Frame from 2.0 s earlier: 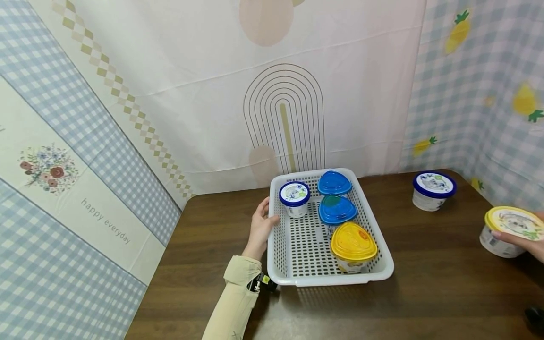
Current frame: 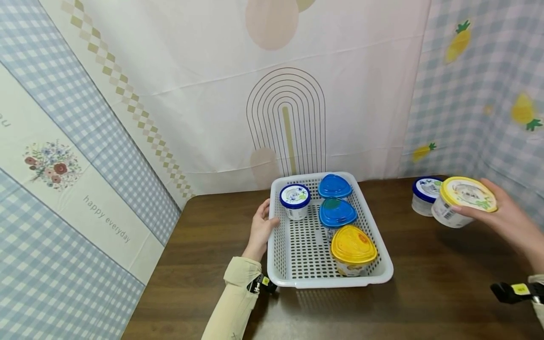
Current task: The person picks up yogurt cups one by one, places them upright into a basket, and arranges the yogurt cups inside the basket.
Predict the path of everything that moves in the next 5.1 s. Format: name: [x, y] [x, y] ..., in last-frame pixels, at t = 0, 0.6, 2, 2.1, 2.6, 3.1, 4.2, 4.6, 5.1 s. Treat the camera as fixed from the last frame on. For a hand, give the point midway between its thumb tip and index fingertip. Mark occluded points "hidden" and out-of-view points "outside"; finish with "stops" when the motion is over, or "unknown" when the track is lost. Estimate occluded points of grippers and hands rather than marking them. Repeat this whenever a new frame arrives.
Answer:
round white yogurt cup with yellow lid: [463, 201] [444, 189] [372, 173] [368, 173] [343, 170] [324, 171] [294, 203] [293, 207] [293, 211]
right hand: [473, 189] [451, 176] [376, 164] [371, 164] [346, 160] [327, 161] [294, 196] [293, 201] [292, 204]

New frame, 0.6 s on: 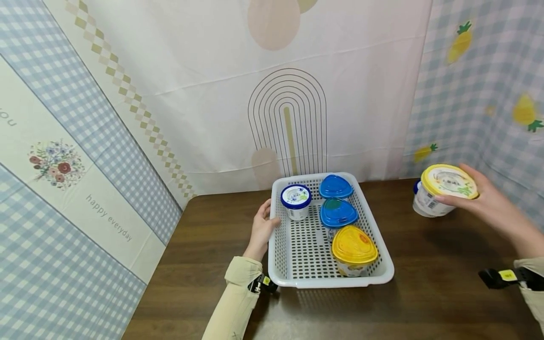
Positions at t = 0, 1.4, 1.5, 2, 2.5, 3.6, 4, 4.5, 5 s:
round white yogurt cup with yellow lid: [445, 190] [373, 174] [369, 174] [344, 171] [325, 171] [295, 203] [294, 207] [294, 211] [294, 215]
right hand: [452, 177] [377, 165] [372, 164] [347, 160] [328, 162] [295, 197] [294, 201] [293, 205] [293, 209]

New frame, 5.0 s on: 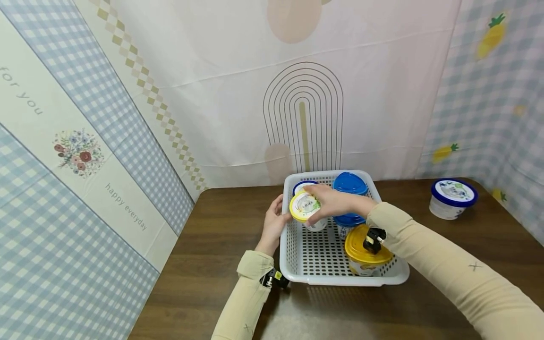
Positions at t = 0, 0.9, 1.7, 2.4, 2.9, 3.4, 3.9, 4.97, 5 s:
round white yogurt cup with yellow lid: [307, 210] [311, 217] [309, 225] [312, 222] stops
right hand: [306, 203] [311, 212] [309, 220] [310, 217] [309, 209] [318, 188] [343, 166] [401, 152] [403, 152]

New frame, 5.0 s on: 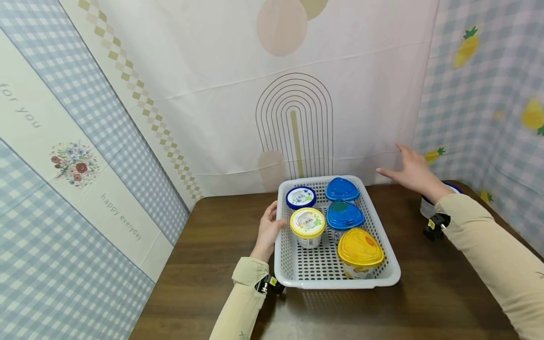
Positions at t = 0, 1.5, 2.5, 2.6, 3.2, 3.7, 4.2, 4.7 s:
round white yogurt cup with dark blue lid: [437, 199] [437, 199] [441, 198] [441, 198] [438, 198] [435, 197] [423, 184] [396, 179]
right hand: [390, 156] [435, 183] [450, 193] [450, 193] unknown

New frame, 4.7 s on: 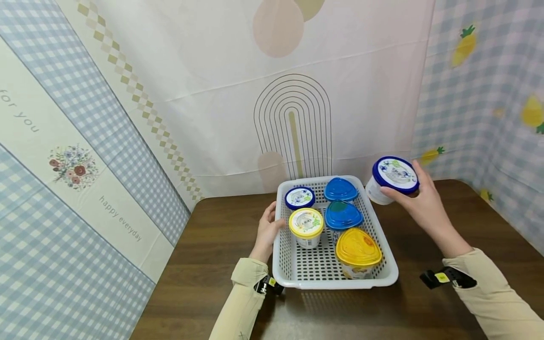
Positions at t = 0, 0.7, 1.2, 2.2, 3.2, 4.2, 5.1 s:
round white yogurt cup with dark blue lid: [392, 180] [344, 197] [327, 210] [309, 234] [306, 252] [302, 258] [304, 258]
right hand: [404, 174] [353, 189] [332, 202] [312, 228] [304, 245] [299, 253] [303, 253]

